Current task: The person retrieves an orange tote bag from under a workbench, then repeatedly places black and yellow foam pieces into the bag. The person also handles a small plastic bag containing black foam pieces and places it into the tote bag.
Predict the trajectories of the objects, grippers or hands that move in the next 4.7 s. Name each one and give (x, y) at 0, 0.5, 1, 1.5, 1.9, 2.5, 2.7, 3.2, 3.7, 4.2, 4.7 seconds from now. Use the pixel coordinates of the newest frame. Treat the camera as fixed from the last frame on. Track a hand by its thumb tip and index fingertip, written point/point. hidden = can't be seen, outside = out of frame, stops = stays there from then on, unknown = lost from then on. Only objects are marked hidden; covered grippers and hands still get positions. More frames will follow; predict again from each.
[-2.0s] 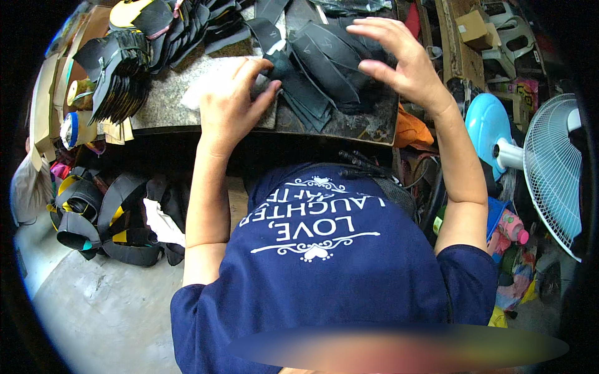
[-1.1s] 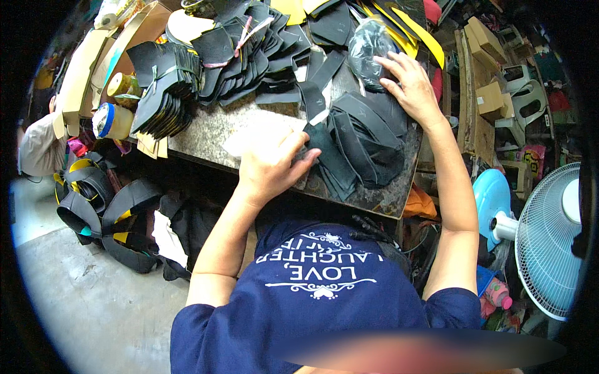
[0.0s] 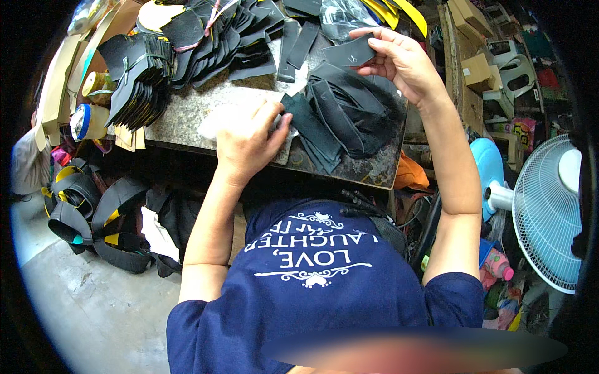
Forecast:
small black foam piece with white mark: (348, 52) (380, 76) (421, 86) (404, 164) (387, 175) (396, 151) (398, 147) (414, 132) (404, 135) (404, 142) (403, 136)
left hand: (285, 117)/(280, 111) (270, 109)/(270, 98) (295, 122)/(302, 103) (333, 120)/(355, 106) (327, 112)/(354, 103) (341, 134)/(347, 111) (337, 127)/(342, 110) (348, 145)/(361, 135) (344, 152)/(353, 144) (363, 158)/(363, 154) (320, 136)/(319, 123)
right hand: (370, 38)/(350, 33) (404, 69)/(384, 50) (442, 90)/(429, 74) (391, 138)/(386, 123) (373, 151)/(375, 140) (388, 122)/(385, 116) (397, 115)/(392, 105) (425, 127)/(424, 102) (416, 128)/(416, 119) (415, 127)/(412, 122) (406, 122)/(400, 103)

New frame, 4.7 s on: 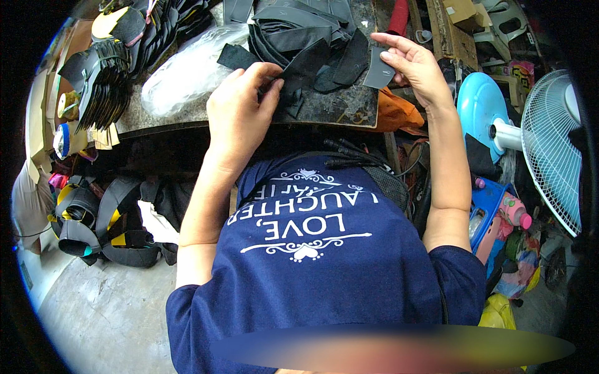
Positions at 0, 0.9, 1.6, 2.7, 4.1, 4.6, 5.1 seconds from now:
small black foam piece with white mark: (379, 68) (371, 72) (393, 77) (321, 42) (377, 51) (452, 98) (488, 110)
pile of black foam strips: (304, 39) (304, 39) (298, 29) (295, 20) (305, 32) (312, 38) (313, 39)
left hand: (281, 83)/(278, 70) (314, 94)/(318, 78) (341, 95)/(338, 52) (281, 22)/(336, 32) (299, 62)/(298, 43) (286, 56)/(295, 36) (287, 57)/(295, 37)
right hand: (380, 54)/(371, 37) (361, 50)/(355, 39) (376, 49)/(372, 44) (342, 33)/(336, 9) (393, 49)/(392, 22) (461, 104)/(459, 96) (494, 119)/(496, 110)

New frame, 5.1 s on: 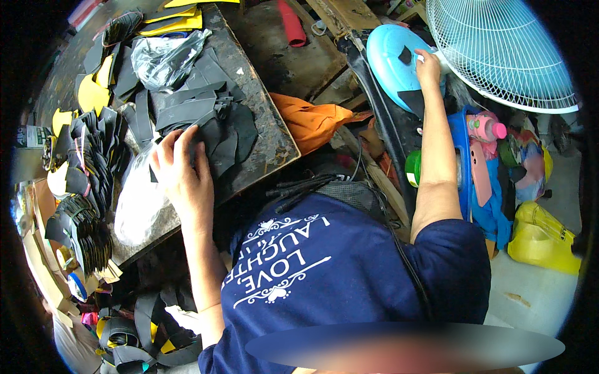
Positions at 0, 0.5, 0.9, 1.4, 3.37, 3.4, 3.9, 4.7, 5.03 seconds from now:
small plastic bag of black foam pieces: (167, 59) (167, 59) (167, 59) (167, 59) (167, 59) (167, 59) (159, 68) stops
bunch of long yellow and black foam strips: (176, 17) (176, 17) (176, 17) (176, 17) (170, 10) (171, 8) (166, 9) (180, 6) (163, 14)
pile of black foam strips: (206, 120) (196, 133) stops
left hand: (198, 145)/(193, 127) (173, 156)/(163, 141) (190, 173)/(171, 162) (211, 173)/(190, 161) (206, 171)/(188, 165) stops
right hand: (418, 59)/(415, 49) (297, 64)/(288, 56) (231, 151)/(201, 137) (235, 168)/(201, 141) (196, 12)/outside (195, 11)/outside (173, 59)/(179, 36) outside (180, 4)/outside

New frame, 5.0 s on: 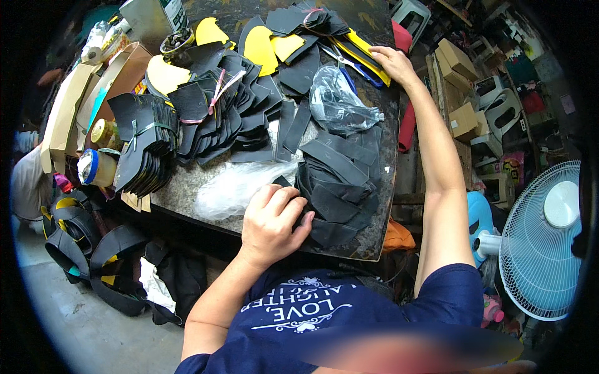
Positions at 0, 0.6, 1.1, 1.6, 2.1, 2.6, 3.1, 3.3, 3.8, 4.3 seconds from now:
small plastic bag of black foam pieces: (342, 101) (342, 101) (342, 101) (354, 94) (364, 95) (337, 109) (352, 113) (352, 113) (352, 113) (343, 102)
bunch of long yellow and black foam strips: (365, 57) (352, 31) (379, 66) stops
left hand: (308, 215)/(304, 201) (307, 213)/(303, 201) (307, 208)/(302, 200) (308, 205)/(302, 198) (313, 206)/(304, 196) (275, 187)/(270, 162) (258, 183)/(262, 170) (251, 189)/(251, 166) (275, 191)/(268, 172) (277, 191)/(265, 175)
right hand: (371, 54)/(370, 46) (362, 49)/(361, 32) (349, 67)/(344, 48) (367, 82)/(376, 67) (386, 76)/(384, 77) (369, 113)/(365, 113) (331, 203)/(326, 165) (330, 215)/(316, 188) (332, 209)/(321, 180) (348, 124)/(344, 116)

